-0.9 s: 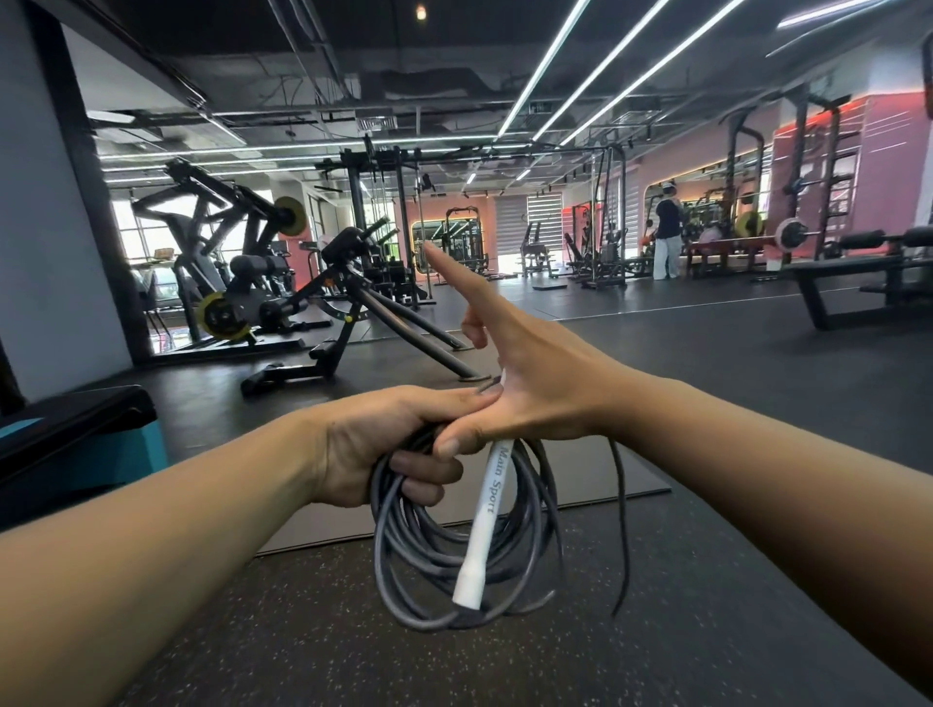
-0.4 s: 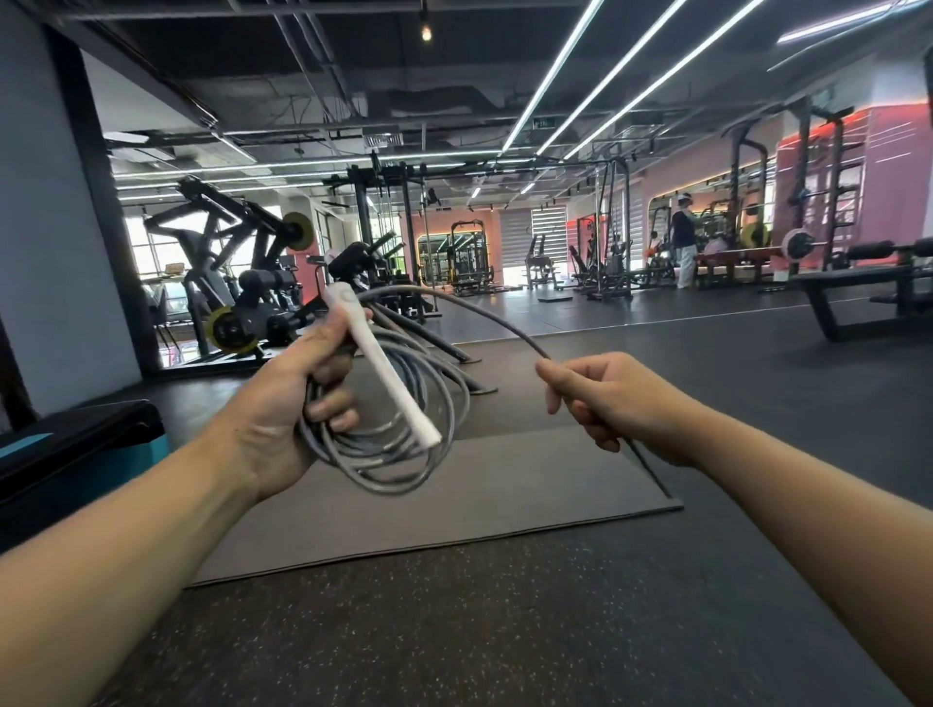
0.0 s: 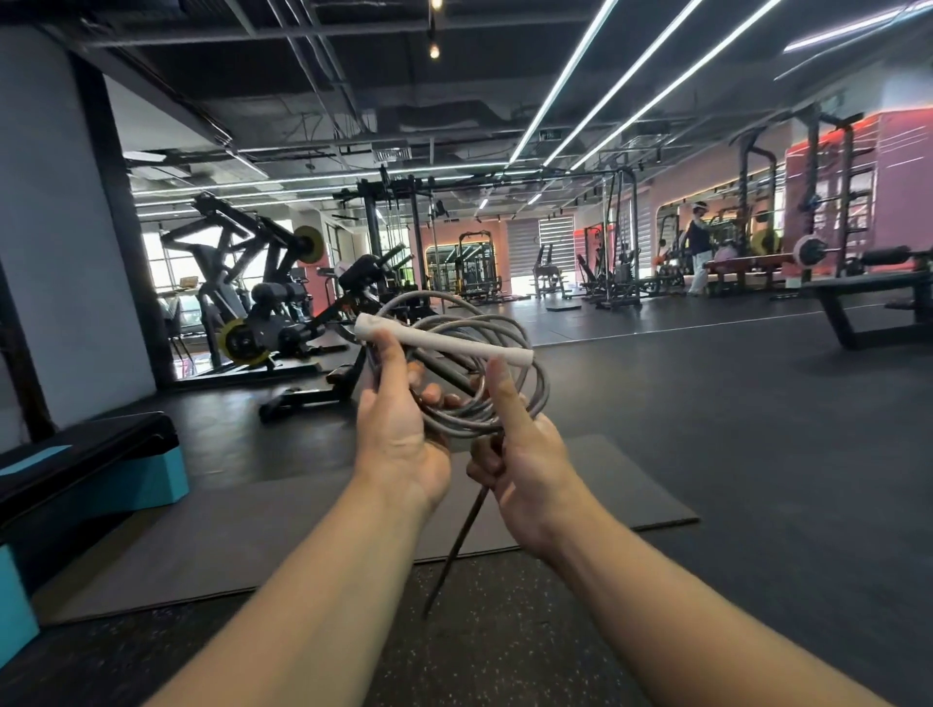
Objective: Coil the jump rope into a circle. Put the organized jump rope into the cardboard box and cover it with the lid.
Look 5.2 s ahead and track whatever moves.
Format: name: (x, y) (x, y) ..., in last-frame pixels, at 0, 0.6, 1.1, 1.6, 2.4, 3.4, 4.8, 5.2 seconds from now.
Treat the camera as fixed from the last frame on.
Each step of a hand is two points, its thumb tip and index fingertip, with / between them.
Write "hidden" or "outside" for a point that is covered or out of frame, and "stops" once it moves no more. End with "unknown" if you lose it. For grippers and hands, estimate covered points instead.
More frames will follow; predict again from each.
gray jump rope with white handle: (455, 364) (472, 389) (462, 439) (448, 461) outside hidden hidden hidden
left hand: (388, 324)/(408, 341) (429, 382)/(454, 393) (473, 444)/(479, 365) (459, 394)/(452, 405) outside unknown
right hand: (484, 361)/(468, 392) (495, 344)/(482, 368) (453, 388)/(465, 410) (528, 392)/(539, 437) outside unknown

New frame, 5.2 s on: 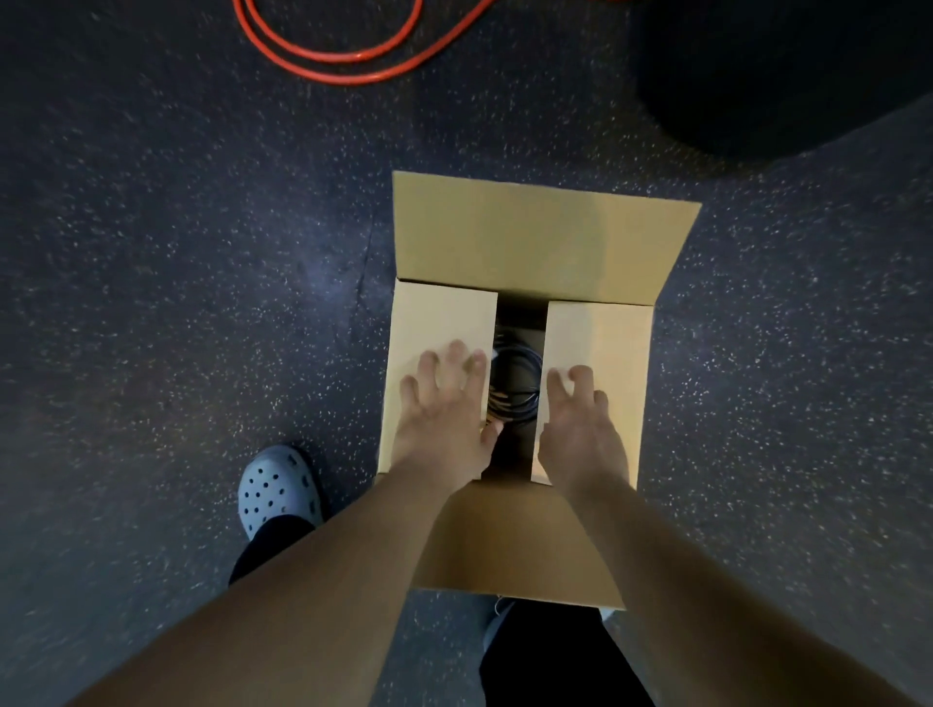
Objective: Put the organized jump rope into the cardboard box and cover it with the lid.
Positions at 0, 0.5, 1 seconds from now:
left hand: (498, 418)/(476, 349) (551, 518)/(526, 380) (483, 508)/(506, 476)
right hand: (556, 428)/(555, 369) (539, 342)/(551, 296) (540, 261)/(567, 202)

